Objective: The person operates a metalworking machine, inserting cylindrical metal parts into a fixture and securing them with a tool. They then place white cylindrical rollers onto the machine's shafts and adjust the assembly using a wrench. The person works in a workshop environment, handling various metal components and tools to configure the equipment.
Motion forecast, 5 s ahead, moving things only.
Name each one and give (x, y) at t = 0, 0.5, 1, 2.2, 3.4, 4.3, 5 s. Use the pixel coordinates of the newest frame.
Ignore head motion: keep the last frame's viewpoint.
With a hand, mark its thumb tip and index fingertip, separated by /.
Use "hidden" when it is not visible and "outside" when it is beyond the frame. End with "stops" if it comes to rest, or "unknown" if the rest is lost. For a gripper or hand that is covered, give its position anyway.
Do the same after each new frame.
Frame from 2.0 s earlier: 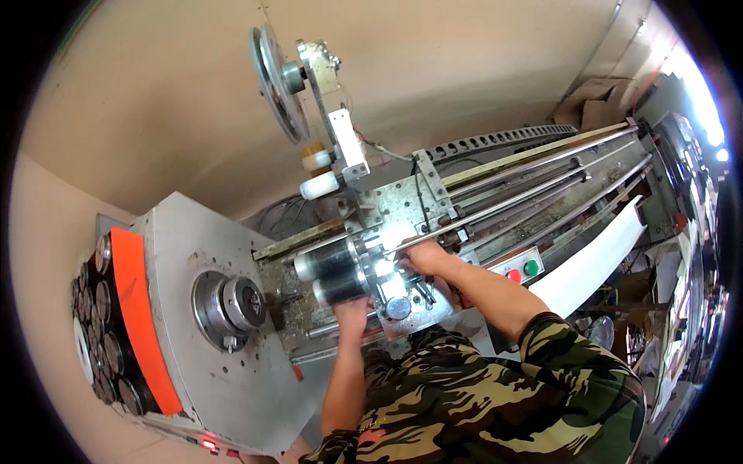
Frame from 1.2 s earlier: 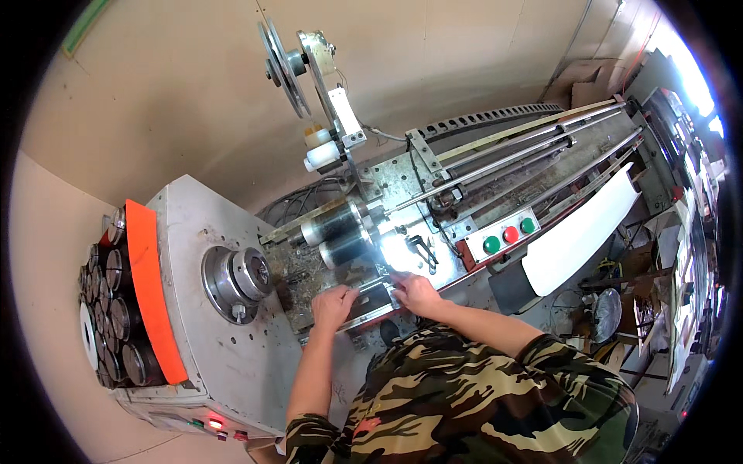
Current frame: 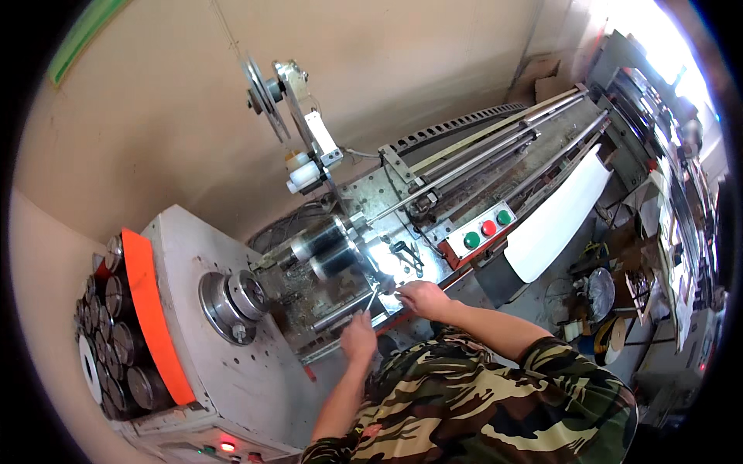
small silver wrench: (371, 300) (412, 274) (347, 305) hidden (328, 230) hidden (353, 294)
left hand: (368, 314)/(365, 323) (408, 273)/(415, 273) (350, 318)/(346, 318) (318, 272)/(321, 265) (322, 223)/(325, 215) (306, 274)/(302, 262) (356, 302)/(354, 301)
right hand: (403, 299)/(402, 293) (451, 303)/(446, 295) (443, 270)/(440, 266) (363, 256)/(355, 252) (359, 262)/(348, 254) (358, 258)/(351, 252) (363, 256)/(357, 251)

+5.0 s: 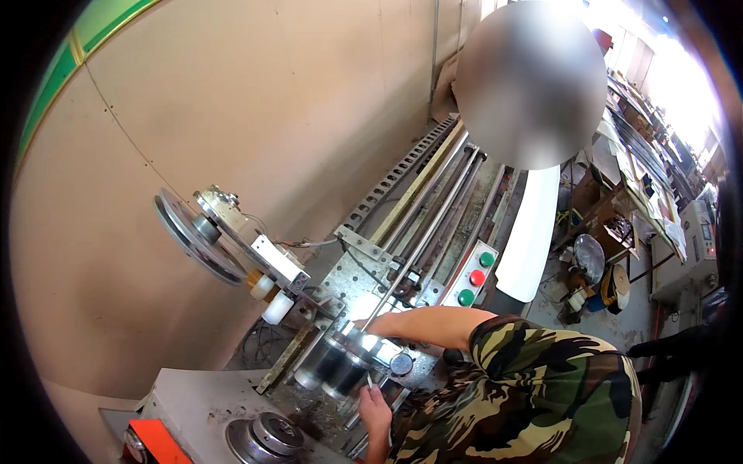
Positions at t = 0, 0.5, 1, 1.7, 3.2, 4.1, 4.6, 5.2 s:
small silver wrench: (370, 383) hidden hidden hidden (419, 361) (408, 362) (420, 356) (426, 368)
left hand: (377, 389)/(373, 388) (317, 348)/(314, 340) (299, 362)/(304, 362) (411, 367)/(410, 368) (421, 380)/(424, 382) (410, 374)/(415, 379) (433, 361)/(445, 366) (458, 329)/(456, 324)
right hand: (362, 341)/(354, 339) (357, 338)/(352, 336) (362, 336)/(358, 334) (416, 324)/(410, 320) (427, 327)/(415, 314) (409, 349)/(412, 340) (411, 347)/(414, 336) (433, 345)/(423, 331)

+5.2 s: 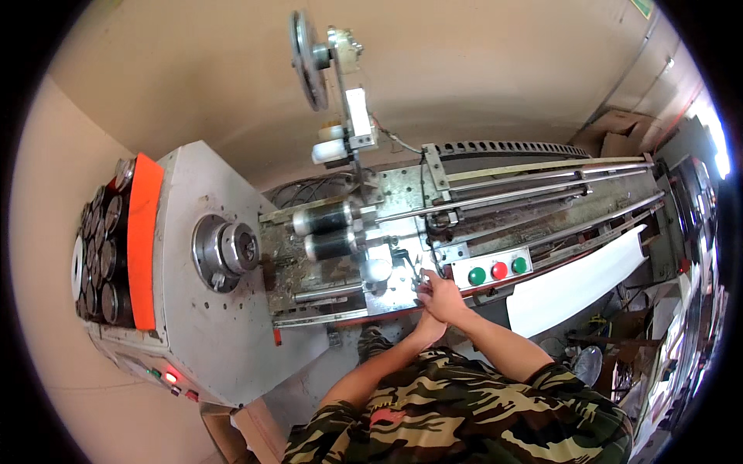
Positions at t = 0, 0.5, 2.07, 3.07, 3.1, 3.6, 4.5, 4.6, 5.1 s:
small silver wrench: (397, 309) (389, 321) (432, 295) (414, 238) stops
left hand: (449, 303)/(452, 299) (376, 335)/(379, 326) (356, 257)/(358, 250) (268, 379)/(261, 389) (272, 386)/(264, 398) (465, 350)/(450, 343) (363, 299)/(361, 286) stops
right hand: (420, 295)/(423, 276) (402, 308)/(404, 315) (444, 321)/(443, 317) (418, 315)/(419, 303) (420, 324)/(420, 313) (560, 344)/(559, 339) (419, 291)/(425, 287) (417, 293)/(426, 287) (428, 284)/(434, 279)

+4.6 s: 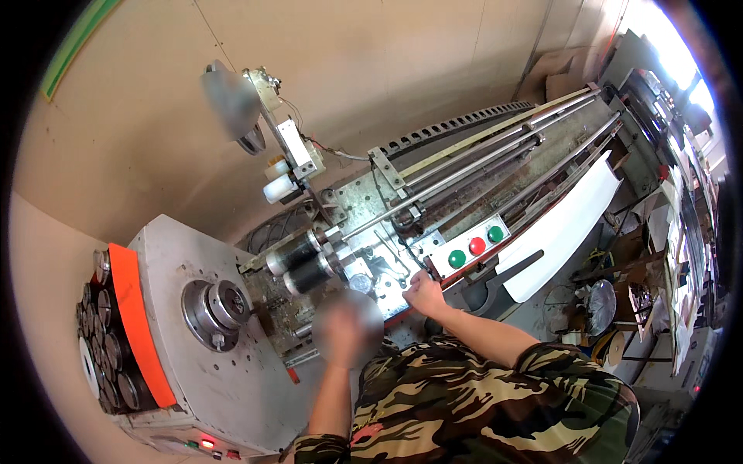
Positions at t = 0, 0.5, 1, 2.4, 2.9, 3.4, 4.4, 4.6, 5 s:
small dark metal bolt: hidden hidden (368, 302) (365, 303) (366, 302) (363, 300) (356, 303) stops
right hand: (407, 293)/(414, 284) (413, 281)/(418, 275) (386, 288)/(398, 267) (388, 288)/(386, 262) (386, 290)/(388, 262) (386, 287)/(383, 264) stops

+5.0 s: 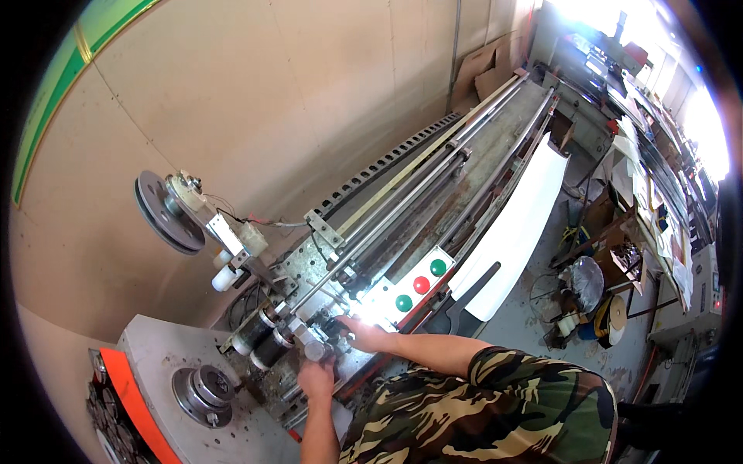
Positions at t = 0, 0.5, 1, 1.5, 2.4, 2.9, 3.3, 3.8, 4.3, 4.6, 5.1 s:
small dark metal bolt: (329, 361) (326, 361) (325, 361) (324, 359) (325, 360) (322, 365) (335, 360) (341, 359) (350, 351) (355, 347) (370, 334)
left hand: (329, 364)/(320, 364) (332, 362)/(321, 360) (331, 360)/(320, 358) (329, 361)/(319, 358) (332, 366)/(321, 358) (330, 365)/(316, 359) (343, 363)/(339, 359) (347, 365)/(340, 357) (355, 353)/(346, 350) (362, 350)/(354, 347) (369, 333)/(368, 331)
right hand: (348, 342)/(338, 318) (349, 343)/(336, 317) (346, 342)/(334, 317) (345, 342)/(335, 314) (350, 342)/(333, 315) (349, 340)/(337, 314) (352, 339)/(340, 315) (351, 337)/(340, 313) (351, 337)/(354, 327) (358, 340)/(359, 335) (373, 334)/(373, 316)

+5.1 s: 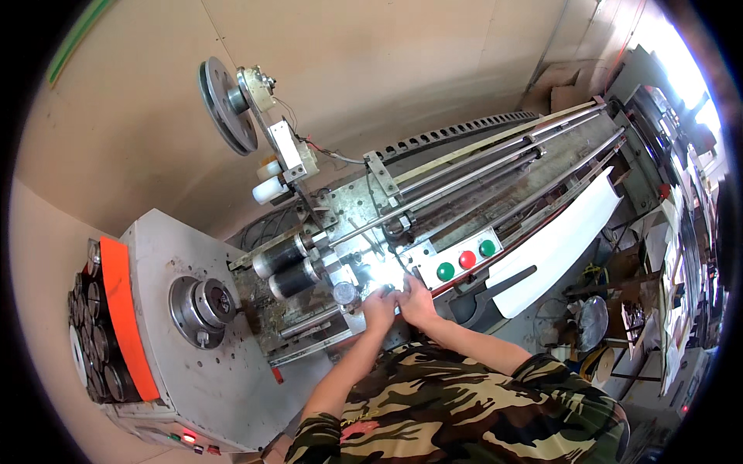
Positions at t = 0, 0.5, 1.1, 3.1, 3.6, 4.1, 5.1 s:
small dark metal bolt: (395, 293) (402, 272) hidden hidden hidden hidden hidden
left hand: (393, 293)/(392, 290) (385, 312)/(384, 304) (339, 271)/(333, 259) unknown
right hand: (399, 295)/(404, 277) (407, 279)/(406, 272) (366, 253)/(370, 250) (342, 242)/(337, 236) (345, 255)/(338, 250) (355, 255)/(356, 252) (361, 257)/(360, 255)

